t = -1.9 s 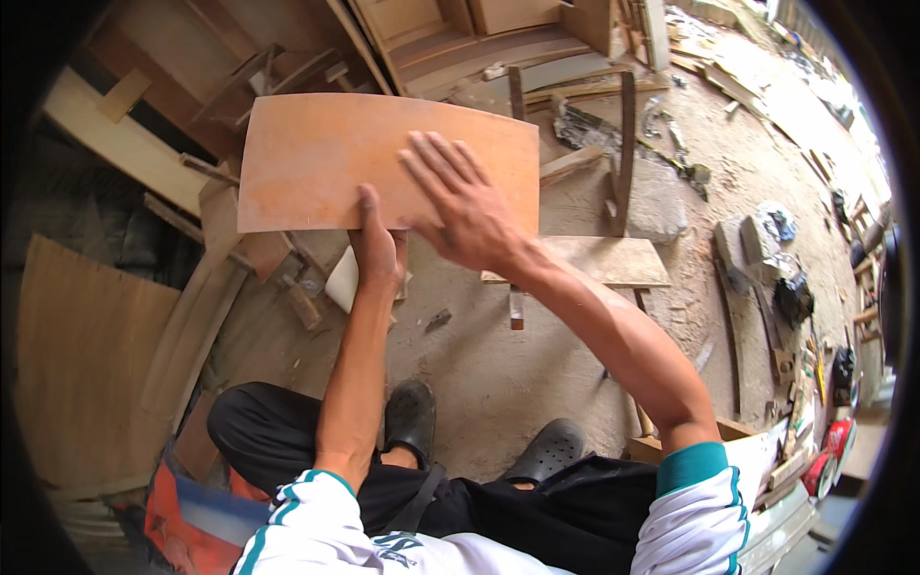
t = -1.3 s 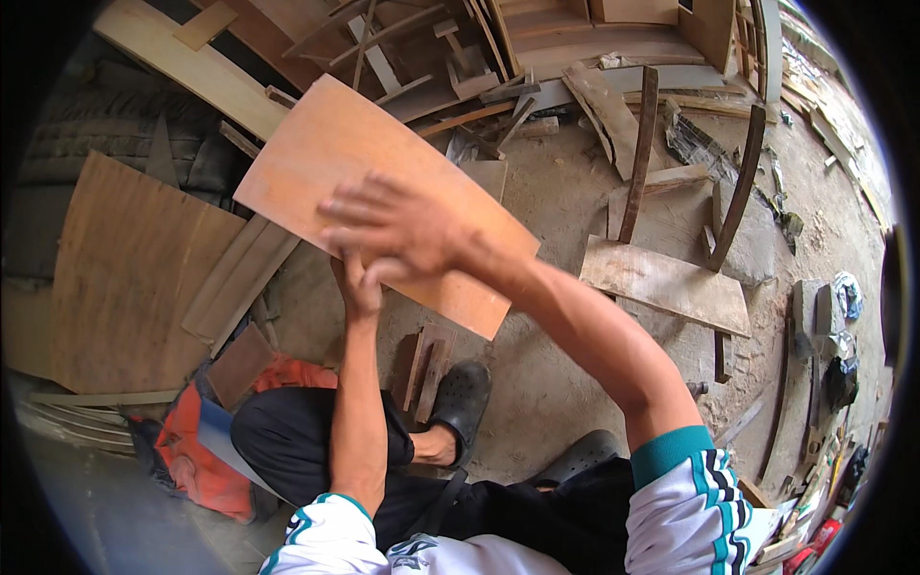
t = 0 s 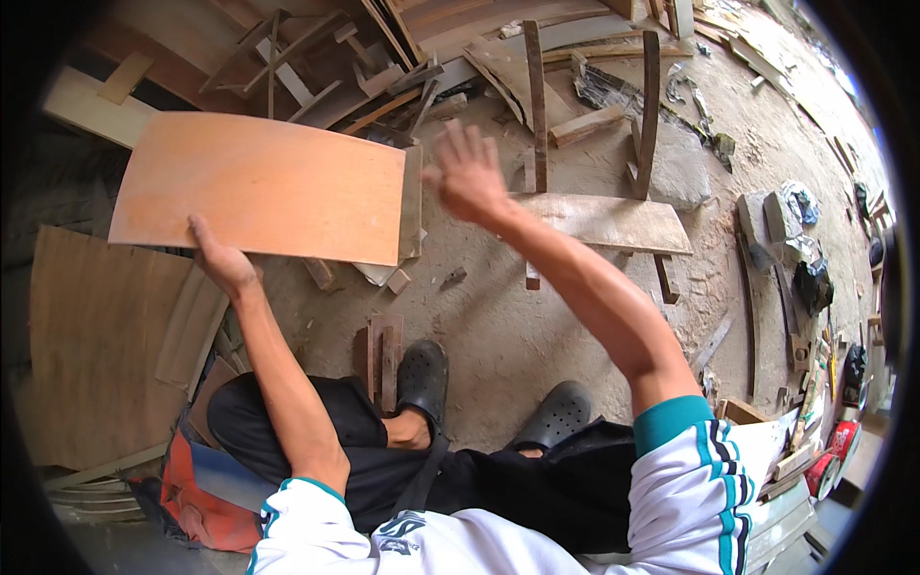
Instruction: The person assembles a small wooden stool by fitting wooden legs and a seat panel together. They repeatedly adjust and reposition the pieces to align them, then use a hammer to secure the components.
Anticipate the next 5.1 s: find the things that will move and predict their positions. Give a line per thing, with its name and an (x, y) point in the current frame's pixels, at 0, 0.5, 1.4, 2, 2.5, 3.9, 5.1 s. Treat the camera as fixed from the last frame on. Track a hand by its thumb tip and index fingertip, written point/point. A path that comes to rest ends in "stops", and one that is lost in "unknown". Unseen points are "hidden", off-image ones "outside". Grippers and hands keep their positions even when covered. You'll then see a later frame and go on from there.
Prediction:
reddish-brown plywood panel: (262, 187) (260, 186) (633, 132) (577, 146) (541, 126) (614, 95) (611, 93)
left hand: (193, 220)/(206, 202) (190, 232)/(198, 203) (507, 102)/(509, 107) (490, 150)/(487, 144) (418, 141)/(407, 138) (556, 32)/(552, 22) (553, 40)/(528, 33)
right hand: (407, 177)/(422, 131) (466, 143)/(477, 119) (758, 151)/(737, 174) (688, 152)/(684, 147) (661, 131)/(654, 115) (632, 18)/outside (640, 149)/(637, 142)

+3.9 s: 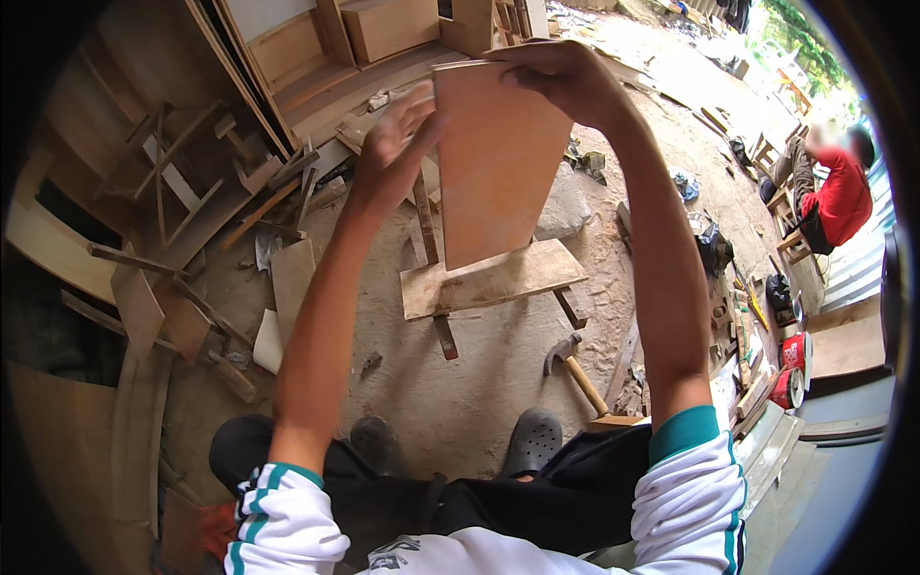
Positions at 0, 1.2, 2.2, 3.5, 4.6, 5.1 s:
reddish-brown plywood panel: (496, 161) (487, 148) (469, 158) (458, 159) stops
left hand: (439, 113)/(432, 99) (429, 109)/(404, 105) (423, 131)/(384, 123) (433, 140)/(386, 132) (420, 139)/(409, 151) (416, 141)/(408, 151)
right hand: (509, 81)/(493, 54) (522, 195)/(518, 187) (511, 202)/(505, 194) (503, 200)/(498, 192) (496, 200)/(498, 202) (496, 214)/(500, 213)

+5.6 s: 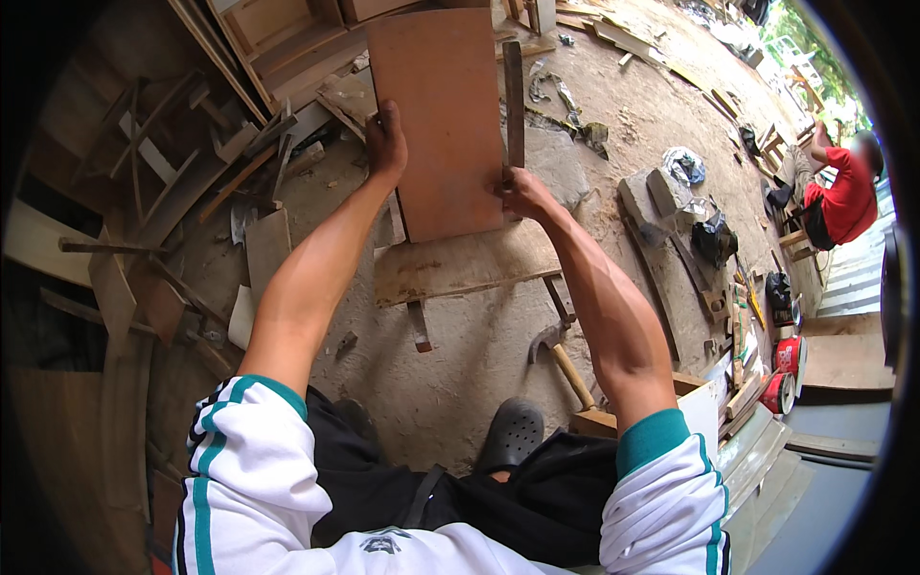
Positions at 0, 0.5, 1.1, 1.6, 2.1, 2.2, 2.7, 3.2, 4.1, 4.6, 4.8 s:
reddish-brown plywood panel: (440, 125) (440, 123) (440, 125) (436, 125) (436, 125) (438, 125) (449, 119) (485, 100) (459, 182) (456, 191) (453, 191)
left hand: (391, 104)/(398, 112) (398, 100)/(402, 119) (391, 102)/(408, 115) (398, 102)/(399, 124) (393, 101)/(402, 123) (395, 99)/(402, 122) (401, 102)/(402, 111) (428, 113)/(403, 117) (418, 155)/(375, 140) (394, 150)/(367, 146) (341, 155)/(320, 150)
right hand: (486, 186)/(492, 187) (486, 189)/(491, 188) (487, 191)/(488, 186) (521, 155)/(529, 172) (481, 167)/(507, 171) (477, 155)/(501, 155) (496, 143)/(493, 143) (512, 134)/(507, 126) (549, 196)/(555, 194) stops

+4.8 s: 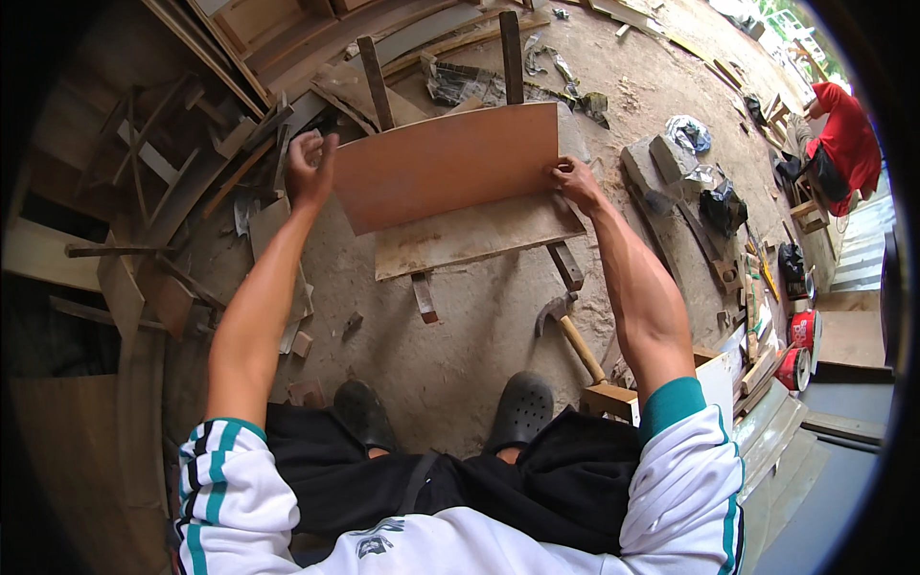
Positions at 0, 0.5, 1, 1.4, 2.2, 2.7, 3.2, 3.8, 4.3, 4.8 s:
reddish-brown plywood panel: (448, 165) (450, 162) (450, 149) (449, 137) (443, 79) stops
left hand: (333, 137)/(314, 135) (369, 203)/(360, 195) (369, 185)/(361, 177) (365, 174)/(357, 168) (352, 120)/(344, 116) (345, 129)/(378, 156) (403, 127)/(390, 124) (393, 123)/(384, 119) (393, 122)/(401, 132) (393, 124)/(399, 134)
right hand: (544, 167)/(546, 165) (540, 179)/(541, 169) (544, 168)/(554, 160) (547, 157)/(557, 147) (530, 107)/(533, 121) (514, 105)/(515, 106) (516, 106)/(519, 103) (516, 102)/(517, 97) (513, 102)/(521, 109) (518, 99)/(513, 107)

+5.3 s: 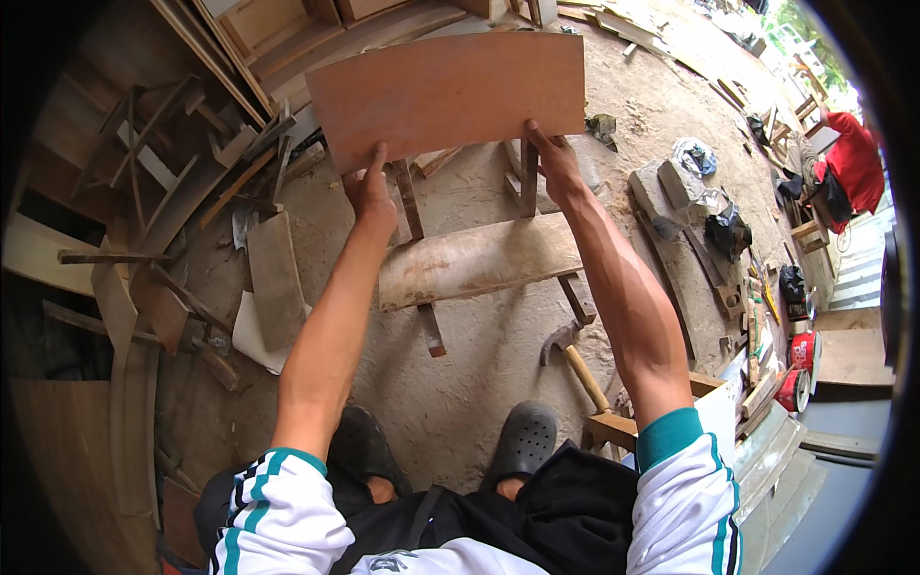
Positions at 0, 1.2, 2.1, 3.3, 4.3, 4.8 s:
reddish-brown plywood panel: (448, 93) (224, 204) (274, 319) hidden (326, 284) (326, 284)
wooden frame with pale plank and dark leg: (482, 259) (465, 280) (499, 288) (510, 305) (514, 287) (508, 285)
small wooden stool with white top: (710, 414) (710, 414) (710, 414) (710, 414) (693, 454) (679, 457)
left hand: (380, 142)/(366, 144) (184, 322)/(189, 307) (243, 378)/(253, 379) (527, 232)/(541, 196) (537, 240)/(527, 227) (525, 232)/(502, 214)
right hand: (530, 121)/(535, 121) (505, 187)/(520, 160) (519, 175)/(534, 166) (523, 203)/(540, 180) (682, 439)/(699, 451) (702, 464)/(706, 493)

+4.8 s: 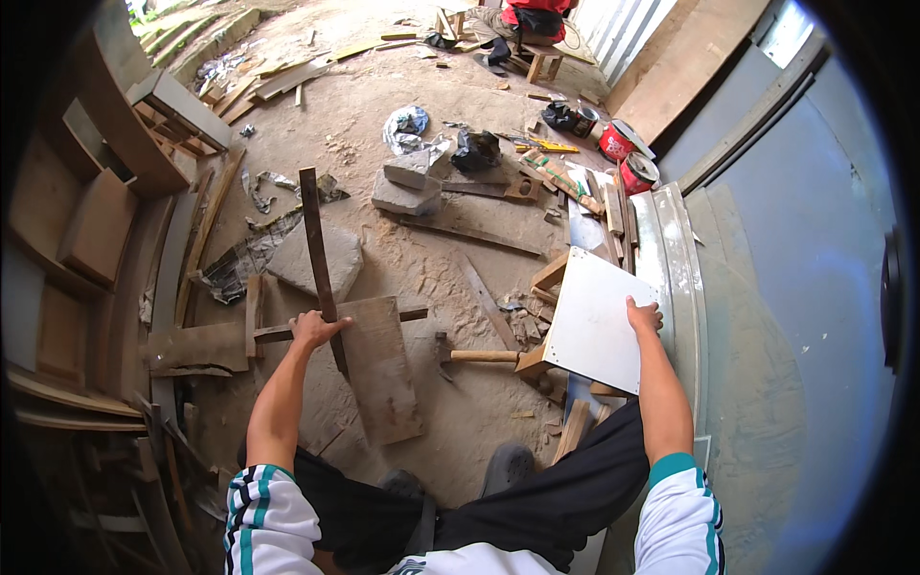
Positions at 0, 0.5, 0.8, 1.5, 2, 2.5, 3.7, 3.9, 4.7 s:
wooden frame with pale plank and dark leg: (378, 368) (400, 375) (388, 357) stops
small wooden stool with white top: (601, 322) (598, 326) (596, 329) (591, 332) (594, 328) (559, 305) (333, 429) (382, 435) (517, 389)
claw hammer with wooden handle: (471, 355) (471, 355) (471, 355) (471, 355) (471, 355) (471, 355) (450, 356) (450, 349) (545, 287)
left hand: (352, 323)/(329, 325) (376, 302)/(344, 286) (496, 244)/(473, 256) (453, 269)/(473, 281) (458, 248)/(480, 263) (409, 234)/(434, 242) (211, 447)/(227, 425) (262, 412)/(279, 410) (489, 302)/(463, 335)
right hand: (626, 301)/(654, 307) (648, 306)/(646, 337) (657, 288)/(642, 315) (689, 299)/(670, 312) (687, 311)/(667, 309) (652, 275)/(627, 265) (466, 363)/(466, 345) (473, 354)/(472, 343) (546, 296)/(551, 311)

